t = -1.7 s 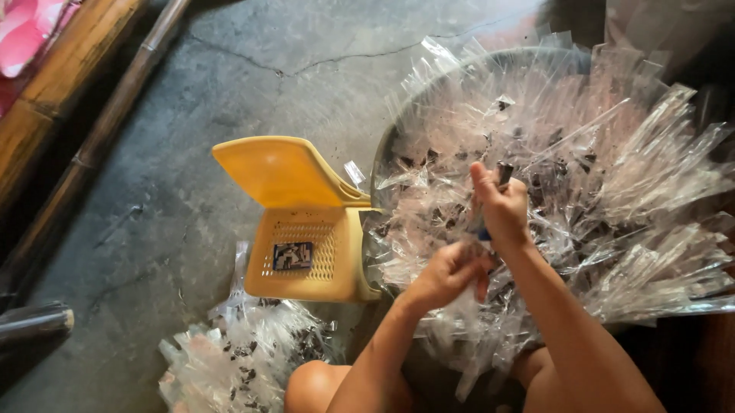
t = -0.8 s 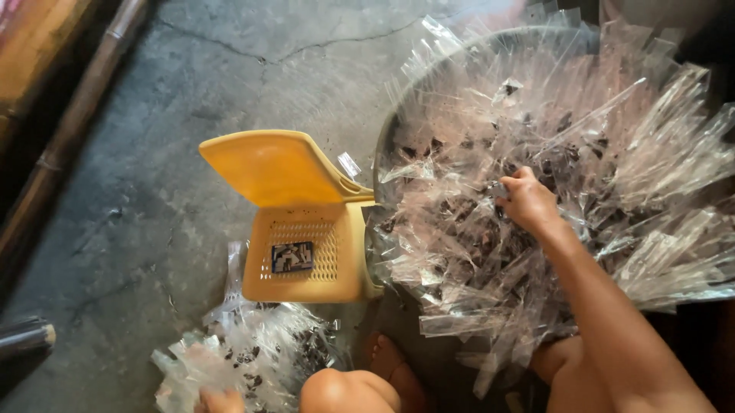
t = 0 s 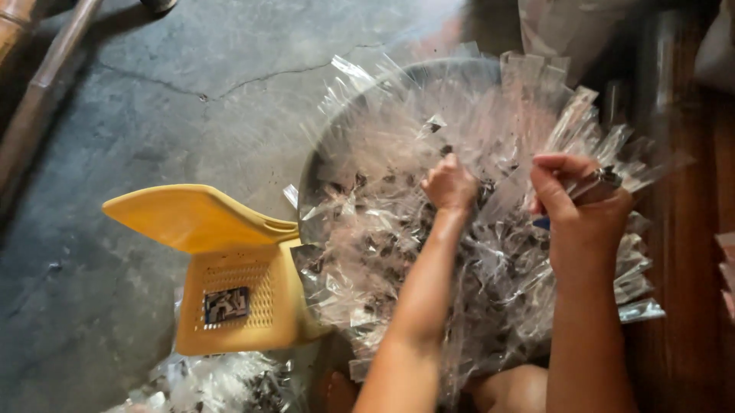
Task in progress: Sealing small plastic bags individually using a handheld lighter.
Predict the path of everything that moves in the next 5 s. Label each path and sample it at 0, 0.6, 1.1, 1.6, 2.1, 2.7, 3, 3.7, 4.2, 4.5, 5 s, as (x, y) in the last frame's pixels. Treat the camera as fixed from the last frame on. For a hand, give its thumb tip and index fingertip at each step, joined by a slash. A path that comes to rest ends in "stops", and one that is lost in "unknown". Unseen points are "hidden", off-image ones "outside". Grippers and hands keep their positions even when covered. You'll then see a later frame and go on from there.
metal stapler with blue end: (580, 195) (497, 228) (507, 230) (507, 225) (526, 215) (614, 211) (533, 212) (486, 235) (625, 213) (590, 213) (506, 239)
bunch of clear plastic bags: (528, 206) (442, 242) (448, 267) (433, 249) (456, 251) (526, 199) (474, 237) (435, 260) (525, 210) (516, 209) (460, 274)
left hand: (459, 165)/(452, 162) (434, 238)/(420, 225) (428, 264)/(432, 259) (382, 245)/(404, 229) (446, 280)/(433, 290) (411, 200)/(412, 201) (427, 211)/(418, 205) (409, 227)/(390, 230) (416, 242)/(415, 244) (428, 205)/(418, 212) (444, 256)/(441, 246)
right hand: (536, 178)/(542, 166) (452, 220)/(453, 197) (459, 226)/(458, 205) (462, 232)/(462, 222) (485, 223)/(487, 214) (555, 191)/(573, 184) (494, 212)/(493, 178) (445, 238)/(441, 214) (567, 192)/(587, 183) (519, 199)/(540, 198) (464, 253)/(461, 232)

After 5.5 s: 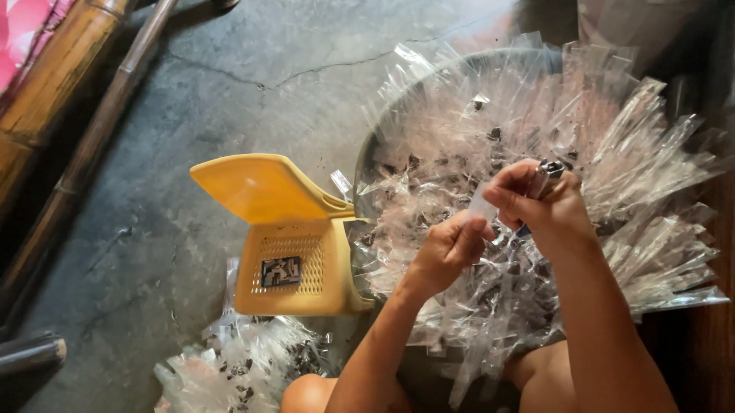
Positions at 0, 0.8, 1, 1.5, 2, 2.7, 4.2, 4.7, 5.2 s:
metal stapler with blue end: (537, 192) (491, 200) (513, 186) (421, 240) (520, 174) (603, 154) (514, 218) (509, 222) (491, 212)
bunch of clear plastic bags: (479, 215) (462, 230) (464, 251) (186, 375) hidden hidden hidden hidden hidden
bunch of clear plastic bags: hidden hidden hidden hidden hidden (527, 153) (451, 230) (459, 253) (459, 254)
left hand: (479, 220)/(491, 243) (465, 248)/(467, 264) (445, 284)/(451, 302) (213, 392)/(199, 396) (309, 227)/(295, 211) (476, 130)/(477, 125) (458, 242)/(448, 242) (447, 260)/(457, 253) (476, 259)/(486, 254)
right hand: (492, 194)/(502, 192) (478, 160)/(471, 200) (496, 152)/(494, 186) (422, 250)/(429, 238) (491, 180)/(494, 176) (555, 145)/(561, 142) (469, 221)/(472, 205) (473, 244)/(453, 216) (465, 236)/(463, 219)

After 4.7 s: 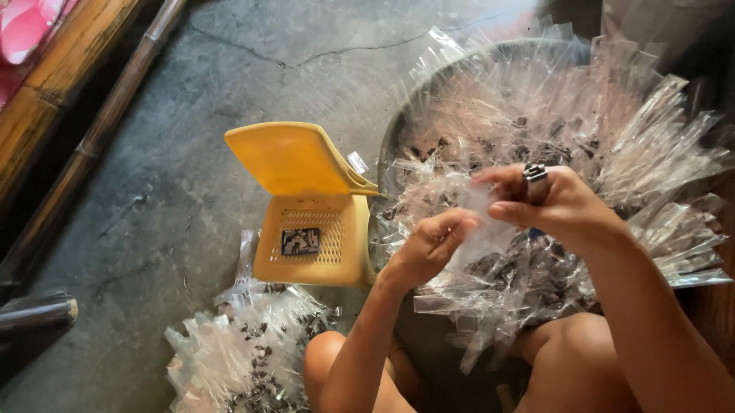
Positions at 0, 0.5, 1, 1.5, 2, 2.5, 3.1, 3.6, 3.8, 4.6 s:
metal stapler with blue end: (535, 192) (513, 187) (495, 194) (490, 190) (529, 196) (579, 204) (505, 151) (616, 147) (653, 151) (662, 175)
bunch of clear plastic bags: (482, 224) (481, 226) (451, 187) (449, 247) (218, 398) hidden hidden hidden hidden hidden
bunch of clear plastic bags: hidden hidden hidden hidden hidden hidden hidden (568, 164) (588, 173) (583, 177)
left hand: (469, 231)/(478, 226) (501, 227)/(507, 226) (453, 198)/(458, 225) (446, 271)/(458, 274) (239, 391)/(218, 411) (252, 386)/(208, 391) (481, 212)/(464, 205) (451, 118)/(432, 110) (488, 112)/(456, 111) (565, 160)/(553, 159)
right hand: (501, 212)/(480, 188) (487, 210)/(486, 194) (469, 170)/(463, 158) (476, 177)/(470, 181) unknown

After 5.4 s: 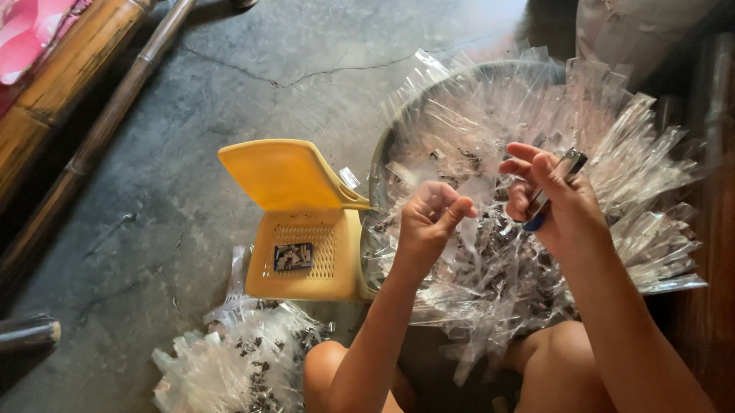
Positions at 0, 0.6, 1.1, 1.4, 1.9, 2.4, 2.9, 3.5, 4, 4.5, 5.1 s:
metal stapler with blue end: (555, 188) (545, 191) (522, 204) (550, 193) (514, 205) (609, 186) (597, 184) (544, 193) (506, 205) (521, 182) (493, 186)
bunch of clear plastic bags: (471, 212) (476, 215) (470, 224) (491, 222) (476, 239) (512, 211) (521, 201) (489, 218) (471, 238) (469, 209) (444, 246)
left hand: (473, 200)/(460, 202) (476, 207)/(464, 207) (458, 207)/(469, 213) (444, 204)/(452, 189) (467, 235)/(476, 218) (425, 243)/(426, 236) (420, 222)/(410, 219) (463, 217)/(474, 198) (473, 267)/(460, 201) (463, 221)/(472, 245) (414, 292)/(417, 295)
right hand: (536, 158)/(517, 149) (518, 173)/(508, 168) (491, 200)/(484, 195) (506, 208)/(506, 197) (479, 225)/(472, 213) (558, 194)/(568, 174) (545, 187)/(555, 178) (505, 206)/(492, 169) (476, 236)/(471, 219) (490, 168)/(487, 152) (497, 150)/(481, 163)

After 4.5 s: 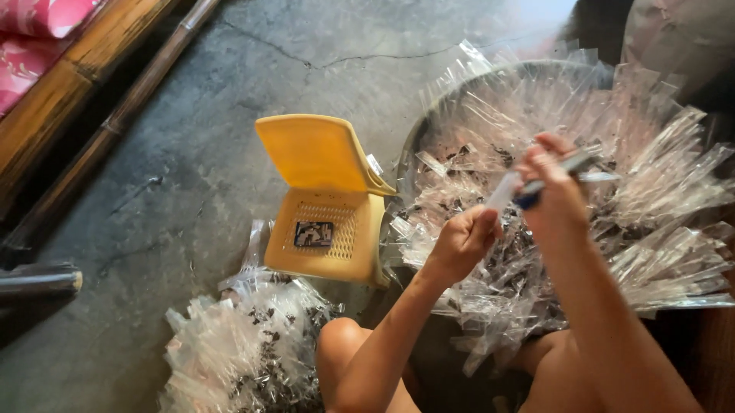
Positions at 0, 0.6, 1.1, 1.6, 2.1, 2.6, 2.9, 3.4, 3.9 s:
metal stapler with blue end: (556, 178) (518, 185) (557, 194) (596, 202) (638, 211) (657, 187) (665, 187) (665, 197) (663, 200)
bunch of clear plastic bags: (498, 201) (465, 238) outside hidden hidden hidden hidden hidden hidden
bunch of clear plastic bags: hidden hidden hidden hidden hidden hidden (564, 157) (564, 213) (576, 212)
left hand: (492, 212)/(497, 238) (434, 277)/(436, 282) (225, 408)/outside (201, 376)/(176, 377) (468, 141)/(455, 152) (494, 129)/(495, 124) (517, 135)/(517, 120) (559, 243)/(555, 228) (531, 193)/(539, 196)
right hand: (525, 161)/(523, 146) (527, 149)/(509, 161) unknown

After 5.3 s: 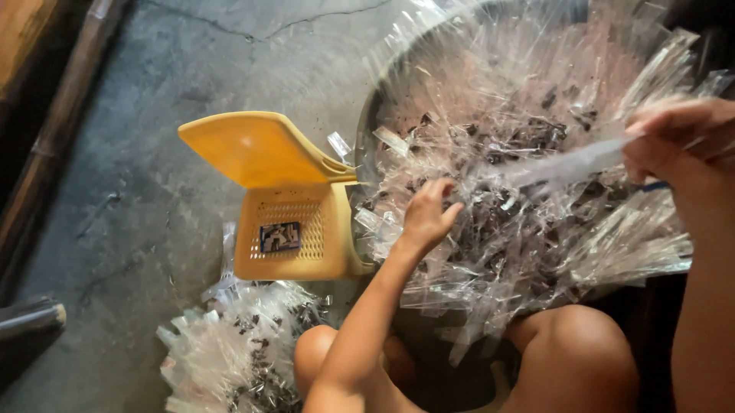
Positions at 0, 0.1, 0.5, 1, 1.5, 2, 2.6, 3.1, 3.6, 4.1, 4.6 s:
metal stapler with blue end: (689, 155) (698, 143) (731, 150) (562, 201) (570, 171) (484, 190) (526, 150) (461, 146) (609, 145) (601, 141) (586, 160)
bunch of clear plastic bags: (571, 164) (569, 150) (597, 154) (482, 243) (468, 213) (454, 235) (166, 363) hidden hidden hidden hidden
bunch of clear plastic bags: hidden hidden hidden hidden hidden hidden hidden hidden (537, 150) (523, 150) (498, 188)
left hand: (458, 205)/(453, 188) (480, 202)/(453, 170) (456, 164)/(462, 160) (467, 228)/(476, 214) (467, 236)/(479, 259) (457, 258)/(467, 270) (189, 379)/(173, 382) (259, 278)/(244, 262) (424, 90)/(392, 90) (490, 117)/(497, 113) (473, 196)/(489, 193)
right hand: (638, 149)/(644, 132) (633, 136)/(632, 132) (691, 121)/(690, 121) (505, 216)/(494, 197) (518, 151)/(532, 112) (458, 152)/(458, 194) (494, 141)/(495, 140) (448, 161)/(448, 156) (568, 144)/(571, 132) (557, 138)/(560, 109) (535, 143)/(540, 143)

